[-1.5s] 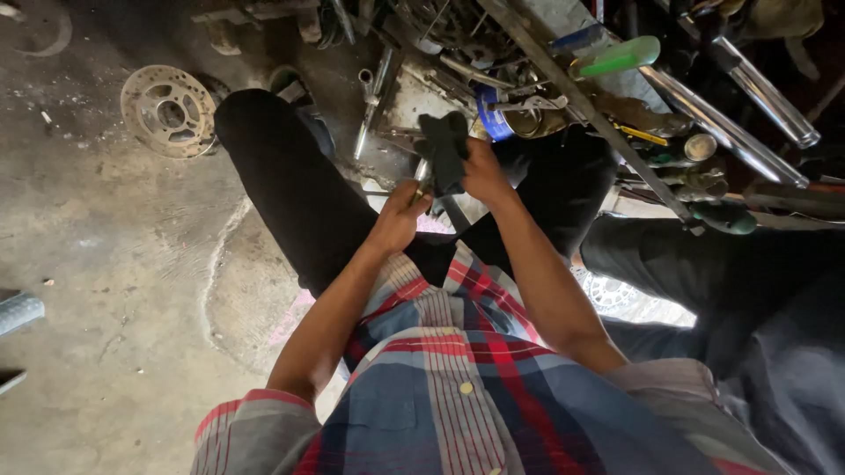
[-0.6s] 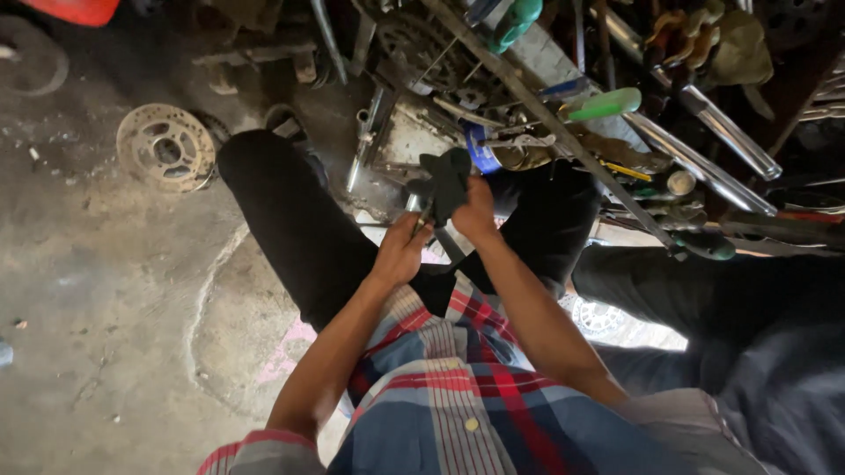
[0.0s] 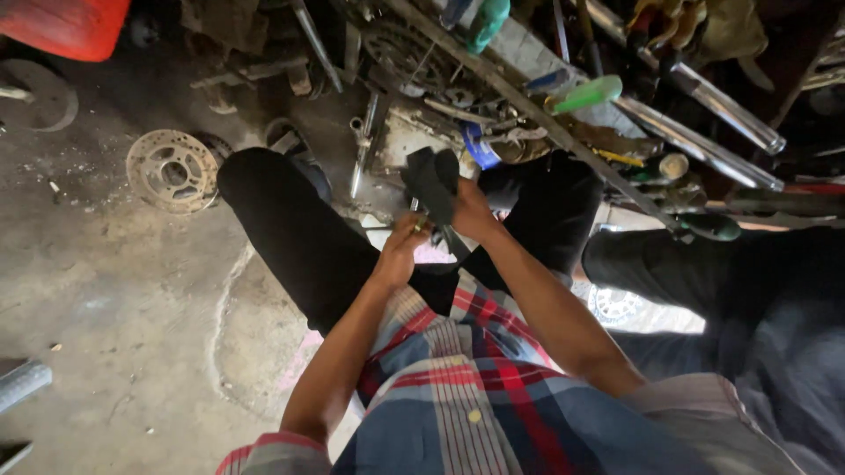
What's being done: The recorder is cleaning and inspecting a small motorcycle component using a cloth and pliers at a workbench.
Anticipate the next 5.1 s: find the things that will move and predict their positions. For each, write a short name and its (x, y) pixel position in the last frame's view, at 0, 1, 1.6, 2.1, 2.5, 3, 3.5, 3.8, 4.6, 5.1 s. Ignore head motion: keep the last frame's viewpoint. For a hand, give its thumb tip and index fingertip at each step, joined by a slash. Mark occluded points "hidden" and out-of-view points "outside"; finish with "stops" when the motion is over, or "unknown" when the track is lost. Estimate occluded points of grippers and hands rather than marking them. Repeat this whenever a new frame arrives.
dark grey cloth: (433, 182) (431, 198) (431, 201) (426, 196) (427, 224) (434, 222) (438, 212) (446, 213) (474, 205) (450, 215)
green-handled pliers: (421, 224) (413, 215) (413, 207) (405, 196) (427, 208) (396, 177) (399, 173) (375, 172) (431, 202) (444, 198)
small chrome cylindrical part: (415, 206) hidden hidden hidden hidden (385, 184) hidden hidden hidden hidden
left hand: (425, 235)/(432, 230) (417, 228)/(418, 228) (413, 228)/(416, 229) (407, 216)/(407, 222) (410, 219)/(407, 236) (384, 193)/(386, 199) (411, 188)/(410, 192) (376, 175)/(384, 183) (425, 210)/(427, 224) (435, 214)/(436, 229)
right hand: (444, 179)/(435, 181) (427, 216)/(424, 209) (427, 212)/(425, 214) (415, 214)/(424, 207) (433, 199)/(421, 204) (441, 202)/(429, 214) (433, 229)/(432, 232) (445, 217)/(442, 215) (499, 203)/(472, 196) (450, 215)/(447, 201)

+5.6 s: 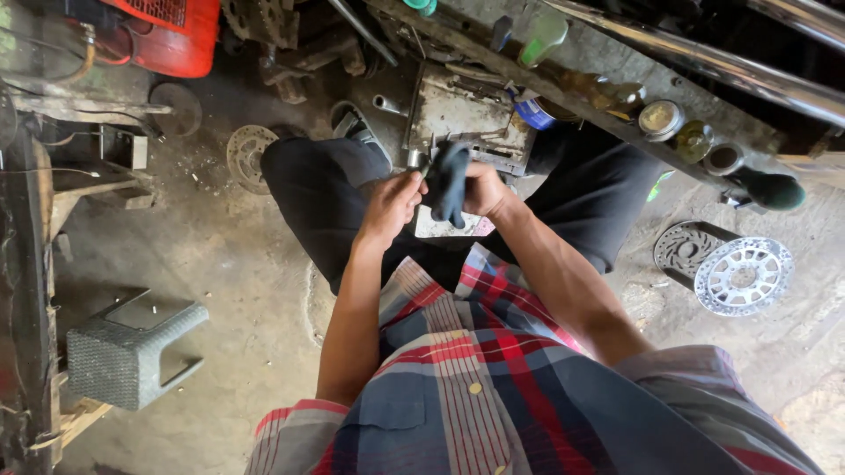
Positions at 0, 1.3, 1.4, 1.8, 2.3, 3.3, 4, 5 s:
dark grey cloth: (448, 181) (474, 189) (471, 194) (472, 184) (435, 174) (441, 177) (448, 164) (469, 161)
green-handled pliers: (429, 158) (442, 175) (442, 174) (439, 173) (404, 147) (368, 155) (443, 219) (454, 200)
small chrome cylindrical part: (415, 160) (431, 152) (430, 156) hidden hidden hidden hidden hidden
left hand: (416, 176)/(420, 194) (423, 178)/(427, 178) (421, 179)/(425, 178) (418, 175)/(417, 182) (406, 167)/(409, 169) (356, 164)/(364, 159) (434, 200)/(436, 207) (452, 229)/(465, 218)
right hand: (454, 163)/(432, 168) (450, 171)/(442, 170) (433, 180)/(433, 181) (439, 175)/(431, 163) (430, 161)/(423, 162) (451, 153)/(435, 159) (456, 123)/(442, 144) (482, 125)/(472, 147)

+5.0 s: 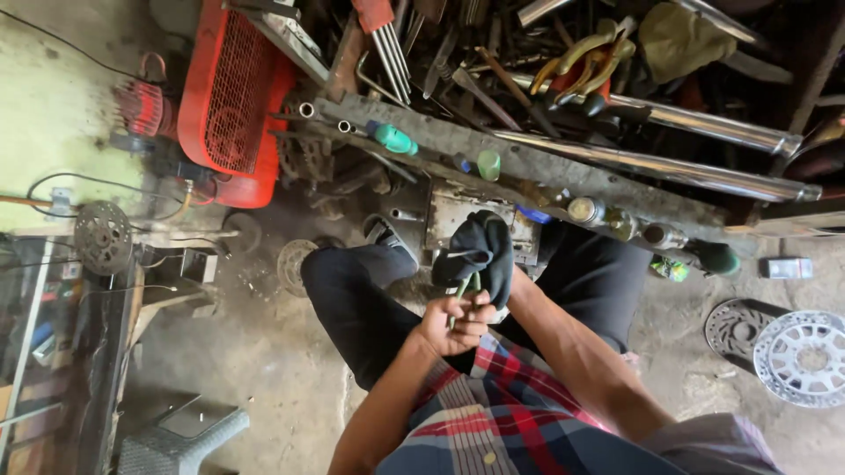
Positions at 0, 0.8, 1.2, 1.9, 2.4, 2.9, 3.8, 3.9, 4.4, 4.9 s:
dark grey cloth: (479, 253) (474, 239) (457, 257) (445, 247) (443, 247) (449, 228) (460, 228) (467, 242) stops
green-handled pliers: (467, 288) (438, 265) (445, 281) (450, 273) (425, 254) (448, 268) (436, 278) (440, 270) (440, 262) (445, 240)
left hand: (467, 314)/(479, 303) (457, 289)/(442, 277) (459, 296)/(439, 280) (456, 284)/(453, 282) (447, 265)/(431, 263) (451, 269)/(441, 255) (453, 282)/(439, 273) (460, 284)/(450, 278) (451, 275)/(456, 275) (448, 268)/(444, 268)
right hand: (487, 224)/(480, 242) (471, 234)/(455, 237) (459, 230)/(458, 227) (464, 229)/(447, 227) (449, 249)/(439, 255) (460, 258)/(470, 250) (450, 264)/(453, 245) (443, 265)/(447, 237) (442, 267)/(440, 242) (442, 253)/(441, 237)

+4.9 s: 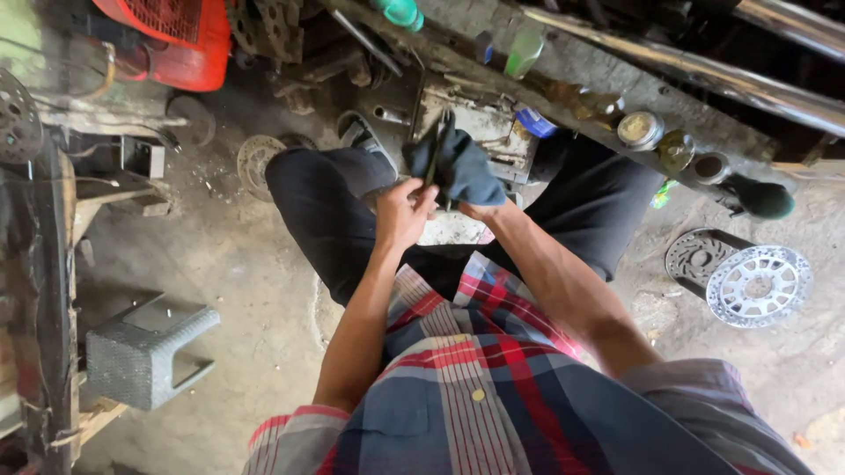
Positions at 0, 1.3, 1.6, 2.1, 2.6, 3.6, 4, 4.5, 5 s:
dark grey cloth: (461, 168) (441, 180) (441, 185) (452, 194) (450, 183) (448, 187) (444, 193) (441, 194) (448, 190)
green-handled pliers: (434, 158) (405, 179) (382, 164) (432, 185) (416, 177) (399, 173) (393, 171) stops
left hand: (436, 191)/(431, 191) (395, 163)/(394, 161) (357, 153)/(357, 146) (407, 163)/(412, 156) (409, 157)/(417, 151) (352, 146)/(374, 157) (342, 154)/(367, 157) (331, 158)/(356, 162) (377, 143)/(401, 156)
right hand: (433, 174)/(433, 155) (425, 190)/(426, 186) (423, 183)/(424, 177) (427, 201)/(424, 176) (430, 180)/(427, 167) (418, 197)/(427, 182) (416, 206)/(426, 196) (416, 190)/(425, 189) (421, 181)/(421, 175)

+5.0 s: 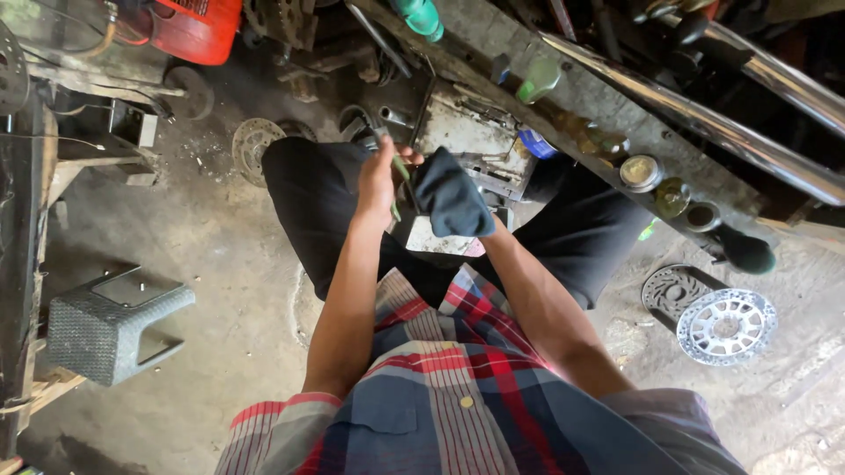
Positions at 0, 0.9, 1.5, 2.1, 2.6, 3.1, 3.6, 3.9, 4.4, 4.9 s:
dark grey cloth: (450, 195) (462, 184) (451, 186) (468, 165) (485, 165) (477, 172) (461, 165) (453, 171) (417, 176) (430, 174)
green-handled pliers: (395, 166) (428, 169) (422, 168) (444, 199) (454, 200) (437, 204) (423, 202) (393, 196) (384, 207) (394, 210)
left hand: (385, 139)/(407, 155) (433, 201)/(413, 161) (415, 207)/(413, 199) (447, 216)/(427, 197) (443, 226)/(454, 228) (458, 225)/(448, 220) (432, 211)/(429, 222) (390, 214)/(405, 229) (388, 209)/(393, 222) (379, 210)/(394, 228)
right hand: (424, 182)/(426, 177) (433, 198)/(441, 185) (431, 211)/(432, 199) (432, 182)/(430, 160) (437, 152)/(448, 163) (438, 174)/(456, 166) (417, 164)/(439, 165) (433, 163)/(441, 143) (390, 174)/(397, 166) (392, 175)/(388, 163)

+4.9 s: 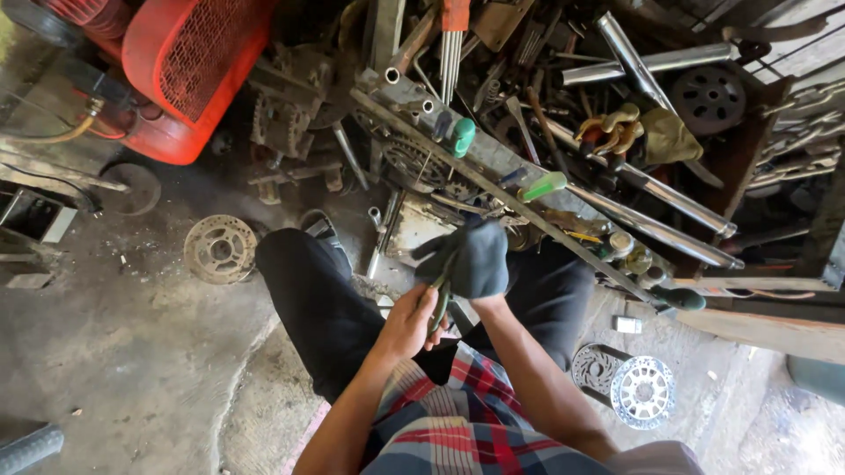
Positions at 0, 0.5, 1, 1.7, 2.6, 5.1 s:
dark grey cloth: (473, 259) (481, 256) (458, 264) (470, 265) (446, 268) (475, 255)
green-handled pliers: (442, 290) (436, 281) (477, 156) (587, 117) hidden (581, 131)
left hand: (431, 291)/(440, 307) (425, 283)/(437, 302) (527, 186)/(539, 166) (637, 124)/(626, 90) (638, 134)/(622, 91) outside
right hand: (440, 260)/(434, 251) (464, 250)/(473, 230) (447, 239)/(439, 260) (456, 242)/(449, 251) (429, 273)/(420, 255) (459, 302)/(460, 287)

